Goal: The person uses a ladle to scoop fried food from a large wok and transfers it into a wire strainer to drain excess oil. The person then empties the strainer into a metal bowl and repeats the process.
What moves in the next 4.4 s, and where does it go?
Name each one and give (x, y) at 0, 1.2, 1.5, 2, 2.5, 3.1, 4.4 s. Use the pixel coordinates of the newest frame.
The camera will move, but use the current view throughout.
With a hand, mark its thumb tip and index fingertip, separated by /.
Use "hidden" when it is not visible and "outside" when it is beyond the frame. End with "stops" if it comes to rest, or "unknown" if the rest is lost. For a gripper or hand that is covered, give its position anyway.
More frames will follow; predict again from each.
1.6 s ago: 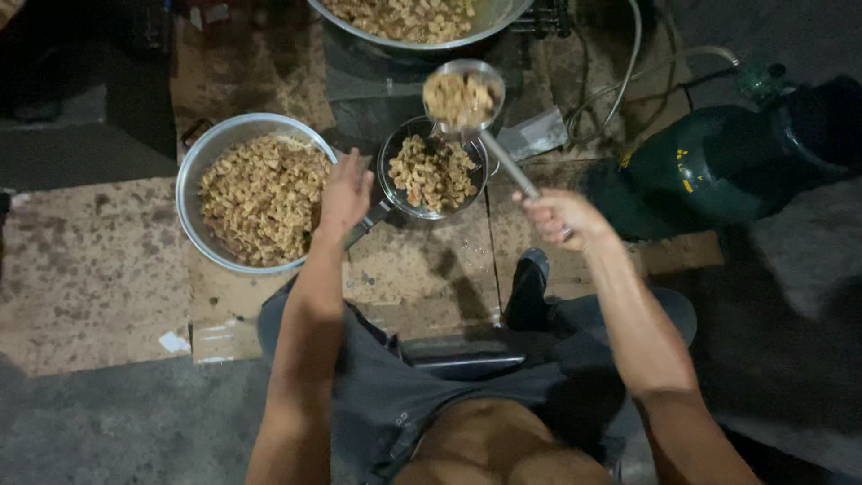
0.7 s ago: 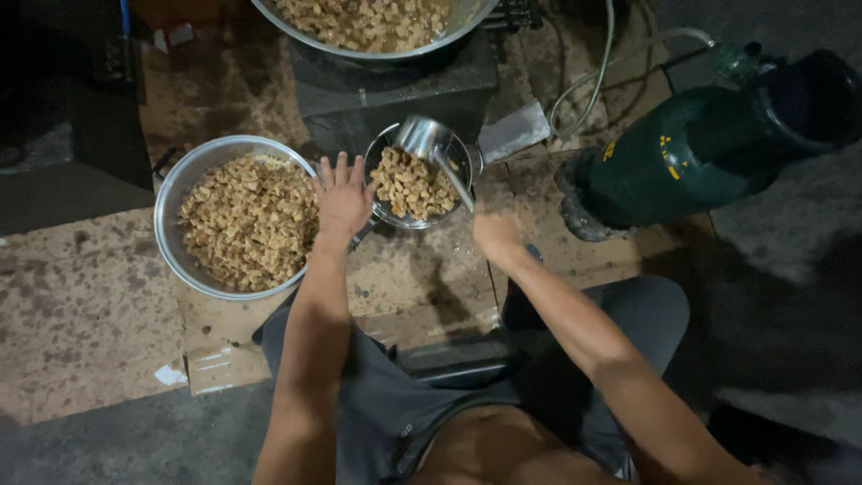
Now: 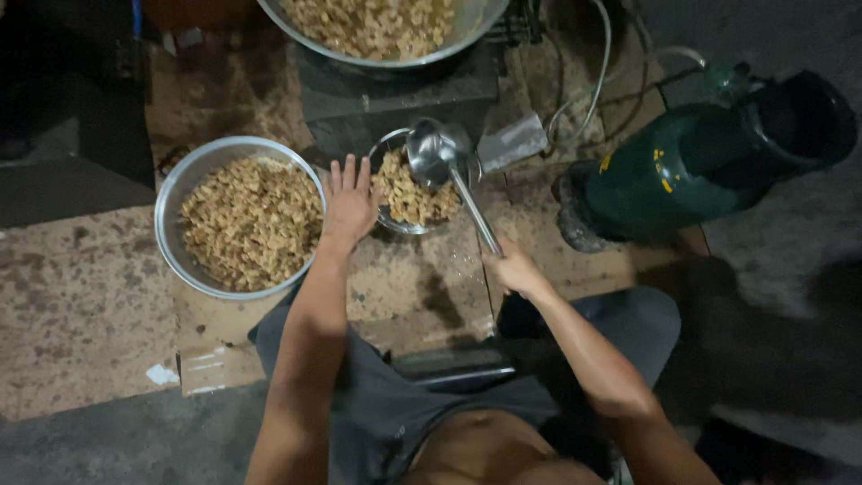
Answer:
long-handled steel ladle: (444, 163) (348, 24) outside (395, 14) (343, 22) (412, 35) (463, 153)
left hand: (382, 189)/(364, 158) (342, 183)/(325, 150) (341, 188)/(325, 155) (337, 185)/(318, 152) (333, 189)/(312, 155) (337, 191)/(321, 159) (342, 210)/(331, 175)
right hand: (483, 256)/(484, 251) (445, 46)/(428, 25) (499, 32)/outside (426, 71)/(431, 76) (377, 69)/(389, 71) (482, 114)/(473, 112) (498, 247)/(500, 228)

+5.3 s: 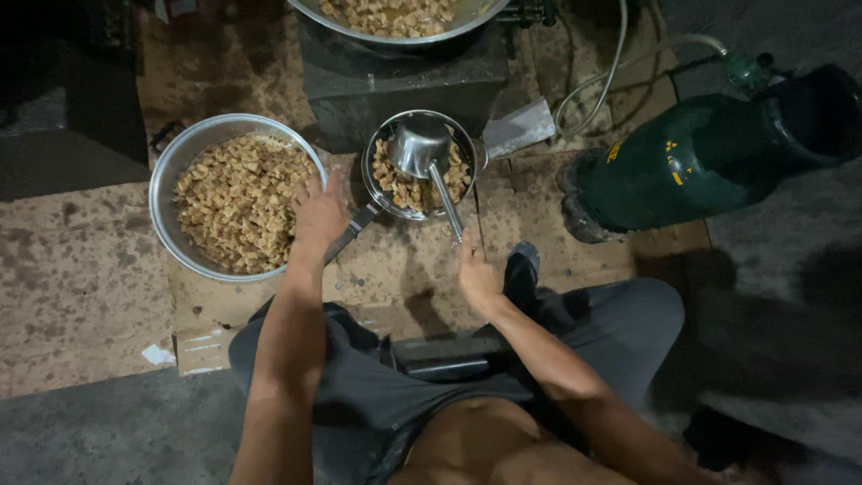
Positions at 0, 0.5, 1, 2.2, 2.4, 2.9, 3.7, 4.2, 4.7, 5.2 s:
long-handled steel ladle: (427, 155) (422, 158) (455, 141) outside outside outside outside (457, 103) (466, 119) (435, 132)
left hand: (344, 204)/(335, 170) (344, 218)/(338, 183) (352, 225)/(347, 190) (321, 188)/(300, 145) (324, 188)/(303, 145) (323, 189)/(305, 148) (332, 193)/(318, 152) (337, 219)/(326, 180) (338, 221)/(329, 184) (344, 214)/(336, 177)
right hand: (463, 263)/(470, 232) (472, 269)/(478, 232) (485, 248)/(490, 223) (472, 14)/(482, 14) (464, 53)/(468, 56) (389, 65)/(382, 65) (446, 51)/(454, 56) (520, 188)/(514, 181) (506, 202)/(508, 176) (498, 216)/(493, 182)

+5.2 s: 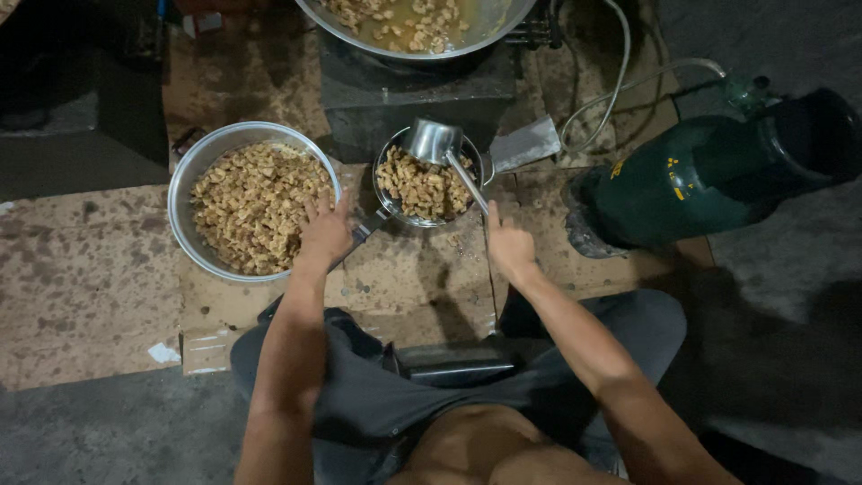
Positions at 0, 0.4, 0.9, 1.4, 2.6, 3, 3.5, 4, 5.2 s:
long-handled steel ladle: (442, 150) (440, 157) (444, 153) (468, 152) (447, 67) (386, 7) stops
left hand: (350, 225)/(344, 189) (358, 225)/(351, 190) (354, 226)/(348, 193) (357, 227)/(353, 193) (358, 208)/(348, 170) (357, 213)/(346, 174) (353, 223)/(346, 189) (351, 229)/(344, 198) (342, 265)/(314, 227)
right hand: (499, 233)/(496, 200) (505, 246)/(498, 214) (514, 250)/(506, 214) (505, 243)/(511, 216) (458, 90)/(465, 58) (480, 129)/(489, 130) (416, 269)/(439, 253) (421, 262)/(434, 260) (367, 214)/(361, 239)

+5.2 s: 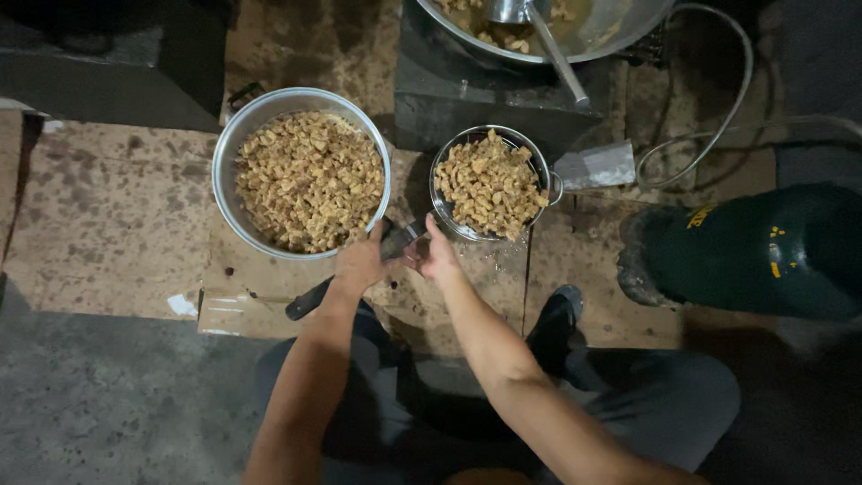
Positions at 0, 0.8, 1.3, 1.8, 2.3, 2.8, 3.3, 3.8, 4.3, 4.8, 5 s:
left hand: (399, 265)/(376, 219) (383, 277)/(375, 260) (385, 277)/(374, 262) (383, 280)/(377, 264) (384, 280)/(374, 263) (385, 279)/(373, 270) (386, 281)/(374, 269) (385, 277)/(372, 257) stops
right hand: (429, 212)/(417, 236) (408, 219)/(404, 224) (408, 213)/(405, 221) (409, 213)/(406, 221) (409, 214)/(407, 220) stops

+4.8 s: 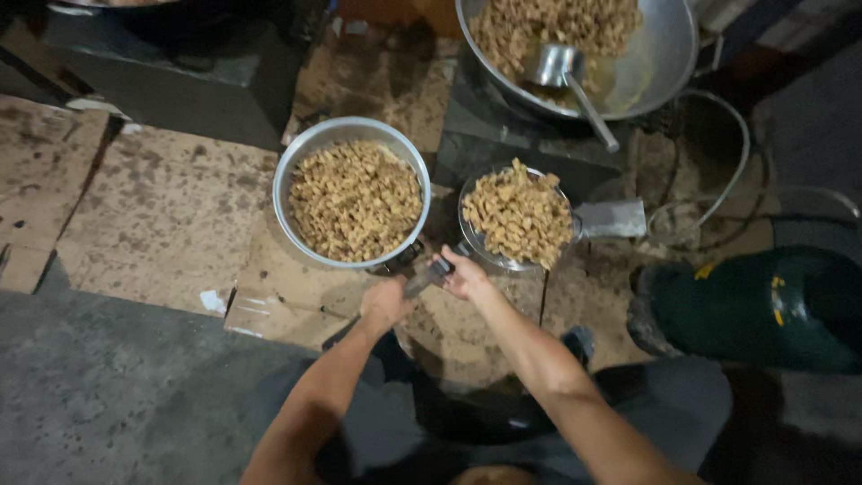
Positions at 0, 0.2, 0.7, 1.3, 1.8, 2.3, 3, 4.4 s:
wire strainer with dark handle: (515, 220) (517, 214) (512, 220) (460, 182) (380, 170) (363, 145) (467, 217) (455, 262)
left hand: (412, 302)/(405, 286) (415, 302)/(403, 288) (419, 306)/(409, 286) (412, 319)/(396, 314) (398, 281)/(395, 297) (369, 299)/(361, 308) (390, 341)/(375, 330) (370, 367)/(358, 355)
right hand: (443, 243)/(439, 248) (444, 244)/(441, 251) (444, 249)/(442, 254) (412, 251)/(415, 253) (377, 235)/(391, 233) (356, 233)/(354, 243) (513, 302)/(514, 297) (512, 299)/(513, 298)

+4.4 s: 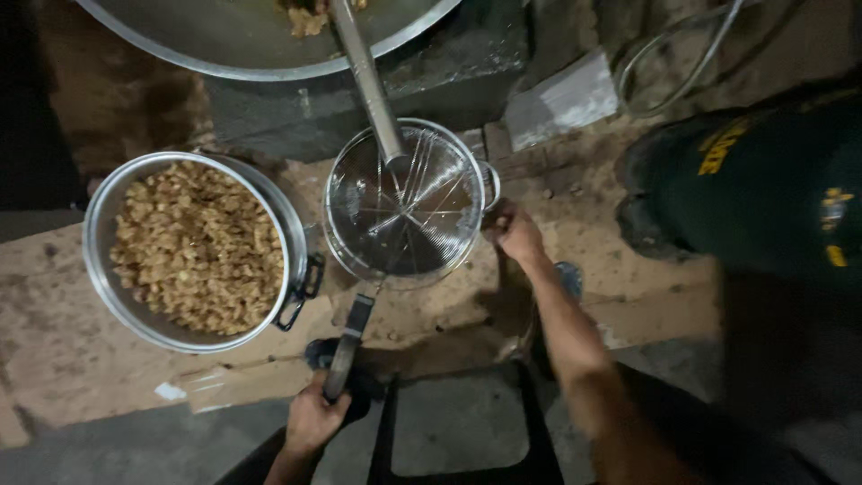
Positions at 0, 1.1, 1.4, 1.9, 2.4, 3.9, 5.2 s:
long-handled steel ladle: (356, 47) (356, 47) (356, 47) (356, 47) outside outside outside
wire strainer with dark handle: (403, 210) (407, 217) (410, 204) (426, 154) (434, 165) (451, 161) (462, 167)
left hand: (345, 394)/(330, 384) (355, 412)/(321, 364) (372, 390)/(334, 346) (379, 349)/(367, 330) (345, 310)/(342, 310) (358, 314)/(355, 310) (362, 296)/(360, 294)
right hand: (495, 217)/(498, 211) (485, 239)/(492, 230) (520, 214)/(528, 208) (435, 87)/outside outside outside (527, 100)/(496, 108)

